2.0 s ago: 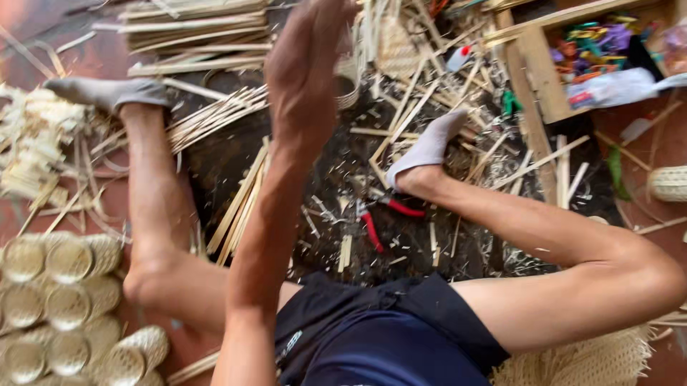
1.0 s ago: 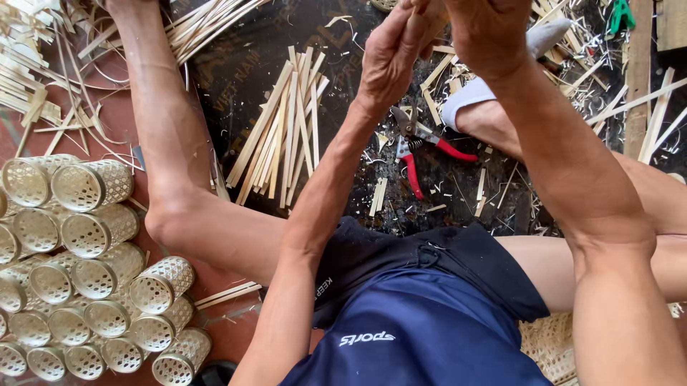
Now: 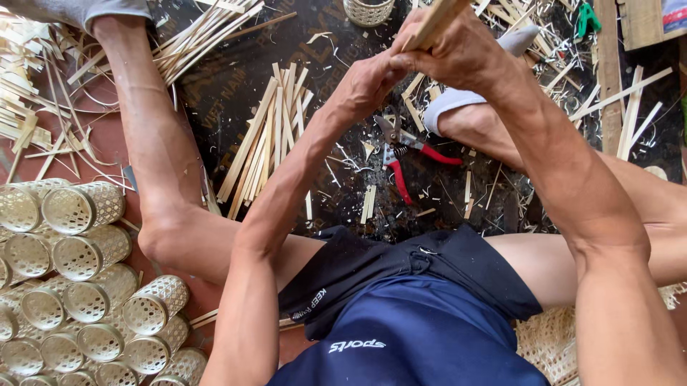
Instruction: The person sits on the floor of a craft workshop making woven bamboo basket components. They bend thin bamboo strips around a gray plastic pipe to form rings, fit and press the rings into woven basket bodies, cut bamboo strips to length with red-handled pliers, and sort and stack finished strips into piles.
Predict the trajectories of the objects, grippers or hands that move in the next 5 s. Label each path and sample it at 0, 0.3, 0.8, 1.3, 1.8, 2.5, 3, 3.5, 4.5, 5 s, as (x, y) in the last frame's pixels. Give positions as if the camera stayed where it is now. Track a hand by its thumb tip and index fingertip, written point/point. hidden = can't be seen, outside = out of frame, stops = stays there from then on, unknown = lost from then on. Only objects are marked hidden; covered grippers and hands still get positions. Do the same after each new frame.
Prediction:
red-handled pliers: (401, 148) (401, 148) (401, 148) (401, 148) (401, 148) (416, 154) (394, 152) (396, 156) (391, 170) (391, 170)
bundle of long bamboo strips: (435, 24) (438, 13) (422, 28) (431, 71) (401, 127) (352, 108) (366, 121) (366, 132) (312, 140) hidden
left hand: (407, 70)/(408, 61) (399, 65)/(398, 68) (382, 85)/(400, 73) (415, 102)/(424, 71) (410, 126)/(410, 128) (353, 111)/(358, 112) (351, 119)/(357, 122) (361, 132)/(360, 143) (325, 137)/(319, 146) (335, 75)/(330, 80)
right hand: (393, 60)/(397, 53) (385, 64)/(387, 62) (361, 89)/(364, 88) (370, 141)/(370, 139) (359, 179)/(361, 182) (409, 176)/(415, 155) (391, 182)/(400, 138) (392, 172)/(392, 150) (324, 125)/(321, 128) unknown

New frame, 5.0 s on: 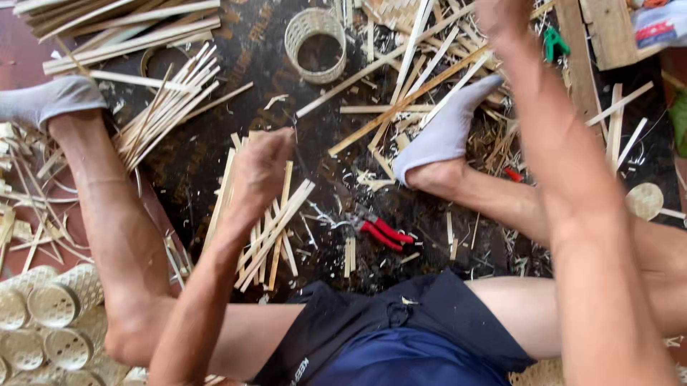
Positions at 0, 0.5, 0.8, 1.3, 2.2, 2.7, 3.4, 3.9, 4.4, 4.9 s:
bundle of long bamboo strips: (403, 96) (422, 76) (417, 83) (406, 80) (346, 78) (356, 45) (363, 47) (333, 42) (340, 126) (304, 150)
left hand: (292, 137)/(289, 140) (395, 38)/(396, 45) (383, 51)/(373, 56) (381, 75)/(371, 75) (320, 102)/(315, 57) (331, 110)/(336, 73) (354, 119)/(349, 110) (329, 108)/(330, 74) (333, 123)/(351, 121) (312, 148)/(316, 162)

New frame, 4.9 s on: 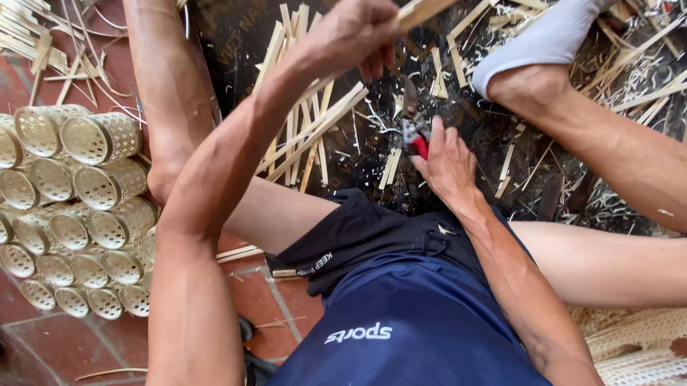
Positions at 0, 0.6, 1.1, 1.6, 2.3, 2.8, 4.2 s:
red-handled pliers: (414, 131) (455, 133) (441, 111) (437, 121) (445, 97) stops
bundle of long bamboo strips: (381, 32) (376, 68) (411, 76) (408, 80) (405, 77) (374, 100) hidden
pile of short cut bamboo strips: (295, 102) (295, 102) (295, 102) (295, 102) (295, 102) (295, 102) (281, 47)
single thin bamboo strip: hidden hidden hidden hidden hidden (454, 57) (453, 139)
left hand: (396, 25)/(393, 48) (390, 51)/(389, 71) (406, 75)/(403, 91) (408, 81)/(402, 98) (426, 71)/(430, 75) (409, 65)/(409, 69) (272, 81)/(252, 32)
right hand: (415, 158)/(436, 118) (458, 159)/(462, 124) (447, 143)/(446, 100) (423, 134)/(429, 112) (434, 71)/(438, 78) (485, 32)/(483, 35) (473, 77)/(473, 73)

